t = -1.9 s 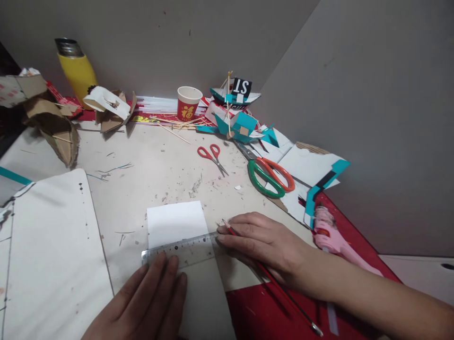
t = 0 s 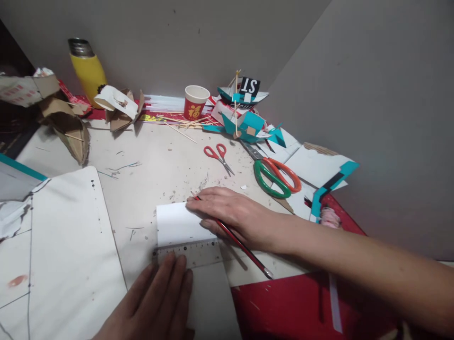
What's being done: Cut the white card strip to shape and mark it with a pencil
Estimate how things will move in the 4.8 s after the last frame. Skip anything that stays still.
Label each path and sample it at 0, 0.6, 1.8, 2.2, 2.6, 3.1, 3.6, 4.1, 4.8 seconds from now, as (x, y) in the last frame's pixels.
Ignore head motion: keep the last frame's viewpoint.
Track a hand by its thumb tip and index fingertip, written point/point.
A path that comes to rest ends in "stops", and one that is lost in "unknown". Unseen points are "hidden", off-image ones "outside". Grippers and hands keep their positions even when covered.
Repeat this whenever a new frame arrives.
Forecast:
white card strip: (194, 269) (194, 269) (192, 260) (181, 232) (144, 222) (178, 234) (201, 212) stops
clear plastic ruler: (205, 248) (207, 250) (227, 223) (232, 161) (186, 137) (225, 176) (225, 215) (212, 243) (214, 244)
red pencil: (233, 236) (245, 244) (306, 275) (341, 219) (239, 167) (274, 199) (299, 255) (279, 276) (280, 277)
right hand: (203, 223)/(186, 209) (217, 232)/(201, 213) (263, 232)/(251, 228) (256, 191)/(260, 193) (193, 179)/(183, 168) (212, 231)/(217, 213) (249, 237)/(240, 217) (241, 255)/(226, 235) (251, 250)/(230, 239)

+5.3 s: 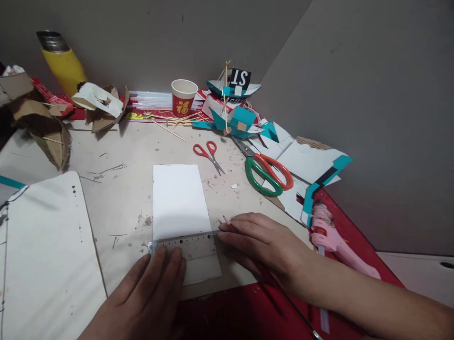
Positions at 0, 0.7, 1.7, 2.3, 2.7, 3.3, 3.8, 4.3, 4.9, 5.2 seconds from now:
clear plastic ruler: (201, 246) (211, 246) (198, 285) (173, 272) (165, 273) (197, 284) (198, 297) (200, 288) stops
red pencil: (270, 278) (298, 278) (314, 295) (237, 266) (231, 254) (238, 249) stops
left hand: (181, 306)/(185, 271) (183, 318)/(185, 270) (198, 233)/(194, 210) (176, 213)/(175, 196) (170, 219)/(170, 204) (195, 229)/(193, 218) (197, 239)/(195, 226) (197, 235)/(192, 229) (188, 233)/(185, 229) (190, 233)/(185, 230)
right hand: (236, 250)/(217, 240) (254, 257)/(238, 236) (245, 255)/(226, 238) (211, 266)/(199, 218) (207, 260)/(197, 210) (220, 251)/(202, 211) (219, 249)/(201, 211) (218, 248)/(201, 211) stops

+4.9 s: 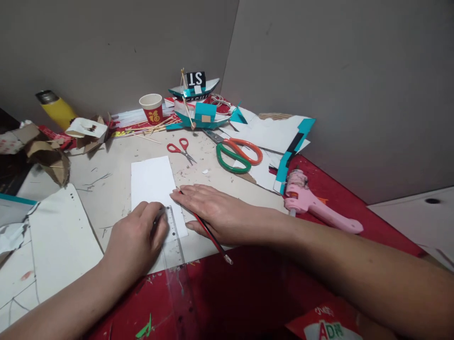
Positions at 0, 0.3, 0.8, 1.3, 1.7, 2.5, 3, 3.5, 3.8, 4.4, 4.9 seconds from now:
left hand: (161, 217)/(162, 216) (163, 217)/(162, 216) (161, 219)/(162, 217) (174, 264)/(168, 215) stops

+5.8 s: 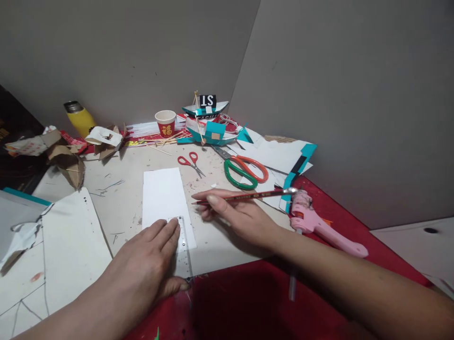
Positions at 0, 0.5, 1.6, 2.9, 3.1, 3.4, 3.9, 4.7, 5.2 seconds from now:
clear plastic ruler: (182, 269) (184, 267) (185, 265) (185, 266) (185, 267) (181, 269) (165, 272) (159, 274) (160, 275)
red pencil: (245, 196) (219, 190) (215, 192) (217, 194) (221, 191) (235, 264) (226, 276) (225, 273) (225, 272)
left hand: (181, 279)/(180, 229) (180, 278)/(187, 233) (183, 279)/(188, 235) (187, 277)/(189, 235) (186, 277)/(188, 235) (177, 275)/(185, 234) (163, 275)/(169, 234) (158, 275)/(167, 230) (161, 281)/(167, 232)
right hand: (205, 198)/(193, 200) (188, 204)/(190, 208) (187, 209)/(190, 212) (188, 210)/(190, 213) (190, 206)/(190, 210) (197, 235)/(184, 237) (212, 260)/(187, 241) (210, 256)/(187, 242) (209, 256)/(187, 243)

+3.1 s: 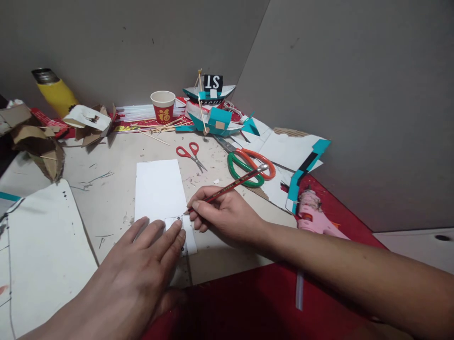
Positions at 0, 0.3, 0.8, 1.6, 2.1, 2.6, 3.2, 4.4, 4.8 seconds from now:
clear plastic ruler: (182, 276) (178, 277) (159, 283) (152, 287) (153, 288) (154, 288) (156, 293) (153, 291) (153, 288)
red pencil: (226, 190) (244, 279) (230, 287) (228, 284) (229, 283) (229, 284) (229, 286) (229, 287) (238, 266)
left hand: (184, 287)/(186, 238) (173, 285)/(182, 237) (157, 285)/(164, 238) (151, 286)/(162, 234) (155, 295)/(162, 236) (155, 298)/(163, 236) (157, 304)/(164, 238) (156, 301)/(161, 241) (152, 297)/(163, 241)
right hand: (190, 206)/(189, 211) (199, 242)/(183, 243) (213, 266)/(185, 246) (211, 264)/(184, 246) (210, 263)/(185, 248) (211, 263)/(186, 247) (210, 263)/(186, 247) (210, 265)/(184, 247) (220, 267)/(186, 246)

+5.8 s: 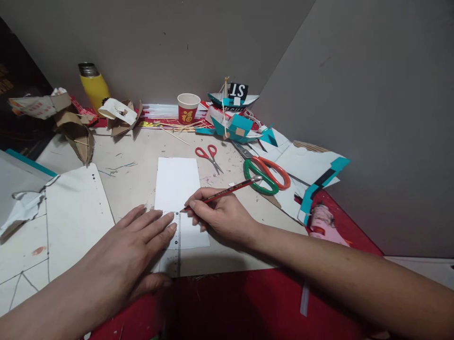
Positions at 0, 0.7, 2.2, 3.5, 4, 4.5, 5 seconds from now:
clear plastic ruler: (170, 268) (170, 269) (161, 264) (142, 265) (140, 273) stops
left hand: (164, 276)/(180, 228) (165, 275)/(180, 229) (155, 266)/(166, 227) (138, 283)/(156, 218) (146, 288)/(159, 220) (140, 291)/(158, 223) (136, 292)/(156, 224)

